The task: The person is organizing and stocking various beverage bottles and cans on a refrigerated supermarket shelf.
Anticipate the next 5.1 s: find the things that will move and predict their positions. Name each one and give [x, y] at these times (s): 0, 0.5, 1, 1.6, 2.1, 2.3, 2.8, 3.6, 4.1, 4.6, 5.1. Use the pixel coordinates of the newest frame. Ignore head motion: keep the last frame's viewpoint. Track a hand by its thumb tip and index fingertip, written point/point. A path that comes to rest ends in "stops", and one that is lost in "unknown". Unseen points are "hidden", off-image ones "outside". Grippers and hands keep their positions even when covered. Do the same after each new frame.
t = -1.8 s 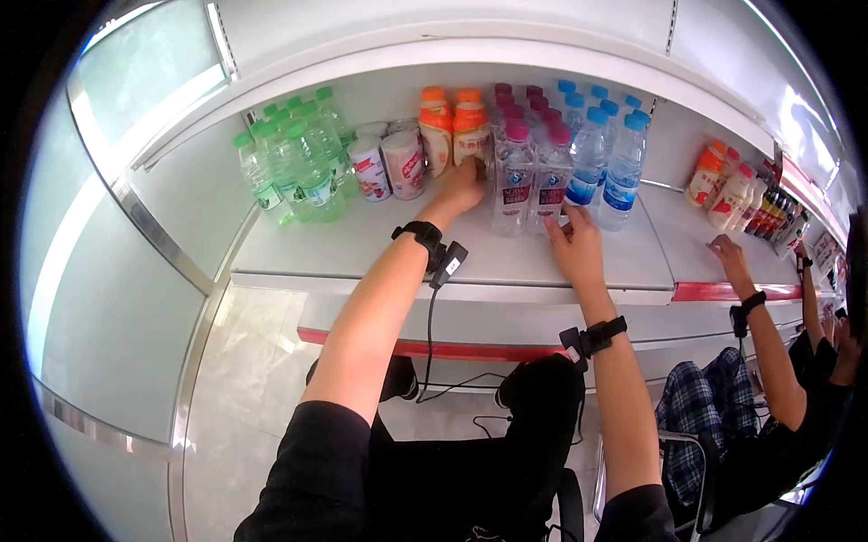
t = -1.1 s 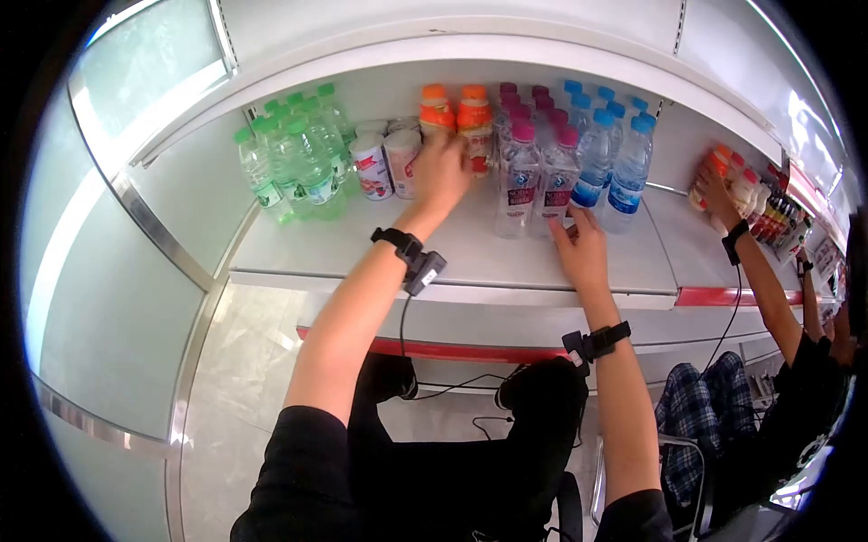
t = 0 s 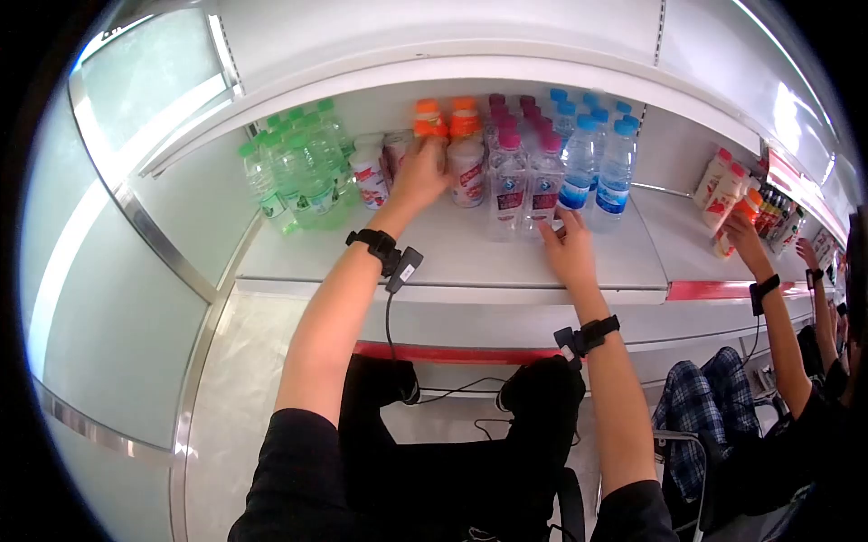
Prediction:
white and red can: [370, 178] [382, 182] [441, 172] [431, 158] stops
white and red can: [369, 141] [369, 141] [369, 141] [392, 160] [395, 161] [394, 168] [457, 198] [462, 190] stops
white and red can: [397, 149] [397, 149] [397, 149] [397, 149] [397, 149] [397, 149] [397, 149] [397, 149] [409, 154] [394, 175] [423, 193]
left hand: [445, 159]/[433, 136] [388, 159]/[379, 144] [447, 161]/[442, 141] [384, 160]/[379, 129] [389, 174]/[387, 142] [398, 162]/[380, 135] [464, 197]/[438, 155] [408, 162]/[381, 141] [411, 160]/[384, 131] [412, 182]/[369, 161] [442, 208]/[412, 179]

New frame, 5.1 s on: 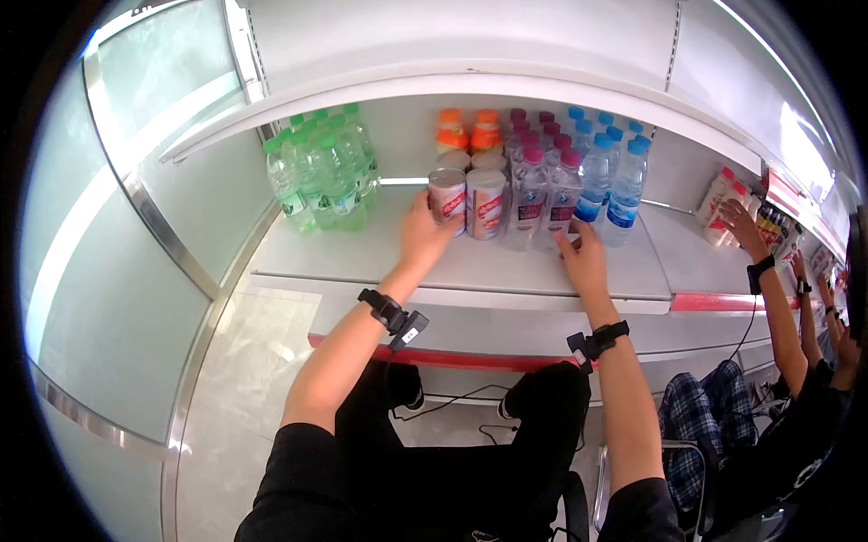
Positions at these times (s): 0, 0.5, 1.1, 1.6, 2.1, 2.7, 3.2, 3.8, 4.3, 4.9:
green water bottle: [340, 184] [340, 184] [355, 168] [420, 139] stops
green water bottle: [351, 153] [351, 153] [351, 153] [351, 153] [349, 154] [388, 149] [391, 144] stops
green water bottle: [312, 183] [312, 183] [312, 183] [312, 183] [312, 183] [312, 183] [312, 183] [312, 183] [319, 172] [399, 167]
left hand: [461, 216]/[433, 187] [459, 205]/[424, 189] [368, 193]/[340, 179] [429, 162]/[414, 154] [377, 158]/[372, 132] [392, 180]/[368, 172] [403, 174]/[383, 168] [391, 165]/[376, 142] [336, 191]/[297, 186] [409, 193]/[389, 174]
right hand: [557, 232]/[568, 220] [557, 231]/[566, 220] [560, 232]/[569, 220] [557, 233]/[569, 222] [564, 226]/[582, 214] [568, 224]/[585, 211] [566, 228]/[582, 214] stops

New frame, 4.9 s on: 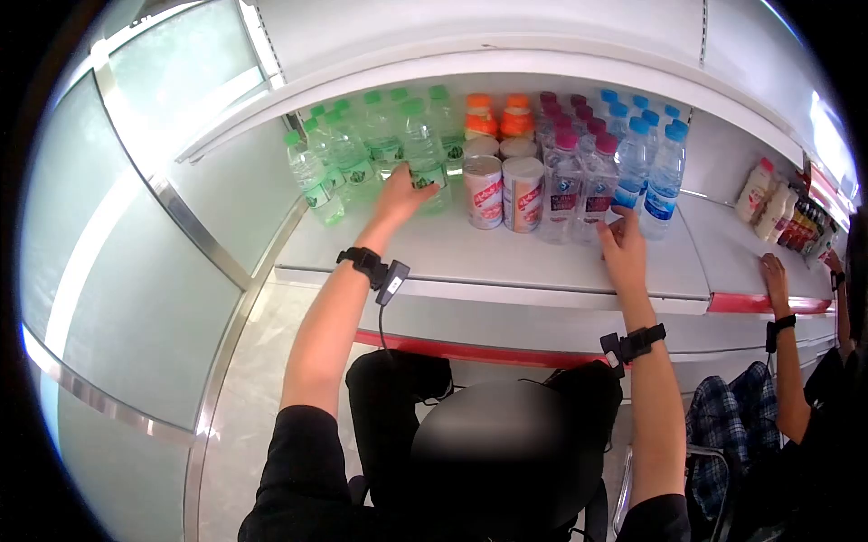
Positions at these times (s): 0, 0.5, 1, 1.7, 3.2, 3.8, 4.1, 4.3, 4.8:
green water bottle: [423, 156] [443, 142] [448, 125] stops
green water bottle: [313, 179] [313, 179] [312, 174] [411, 143] [406, 114] stops
green water bottle: [350, 157] [350, 157] [350, 157] [350, 157] [394, 178] [439, 166] stops
green water bottle: [321, 144] [321, 144] [321, 144] [321, 144] [321, 144] [321, 144] [334, 148] [336, 147] [374, 167]
left hand: [436, 183]/[414, 163] [443, 172]/[425, 166] [332, 186]/[304, 185] [428, 167]/[402, 154] [415, 196]/[394, 183] [426, 182]/[407, 166] [344, 162]/[299, 161] [353, 160]/[317, 144] [381, 191]/[365, 178]

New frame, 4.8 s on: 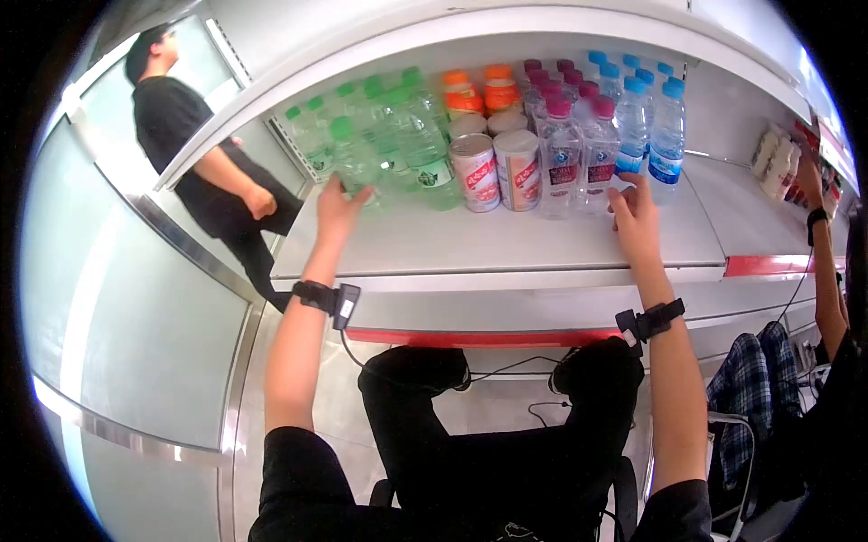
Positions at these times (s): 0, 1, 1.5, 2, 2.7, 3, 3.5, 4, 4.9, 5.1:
green water bottle: [355, 163] [386, 158] stops
green water bottle: [309, 144] [309, 144] [309, 139] [313, 156] [349, 132] [344, 123] [344, 123] [344, 123] hidden hidden
green water bottle: [325, 125] [325, 125] [325, 125] [325, 125] [325, 125] [332, 134] [329, 136] [337, 165] [347, 169] [347, 169]
left hand: [368, 186]/[350, 175] [337, 161]/[319, 161] [333, 159]/[314, 151] [337, 181]/[324, 167] [373, 166]/[364, 154] [331, 147]/[322, 147] [348, 155]/[339, 148] [355, 192]/[351, 177] [359, 204]/[364, 214] [359, 204]/[362, 215]
right hand: [611, 186]/[619, 177] [612, 186]/[618, 176] [615, 187]/[620, 174] [616, 187]/[620, 174] [612, 189]/[618, 176] [612, 190]/[617, 175] [613, 189]/[619, 175] [612, 188]/[618, 174] [607, 189]/[609, 194] [605, 188]/[609, 199]

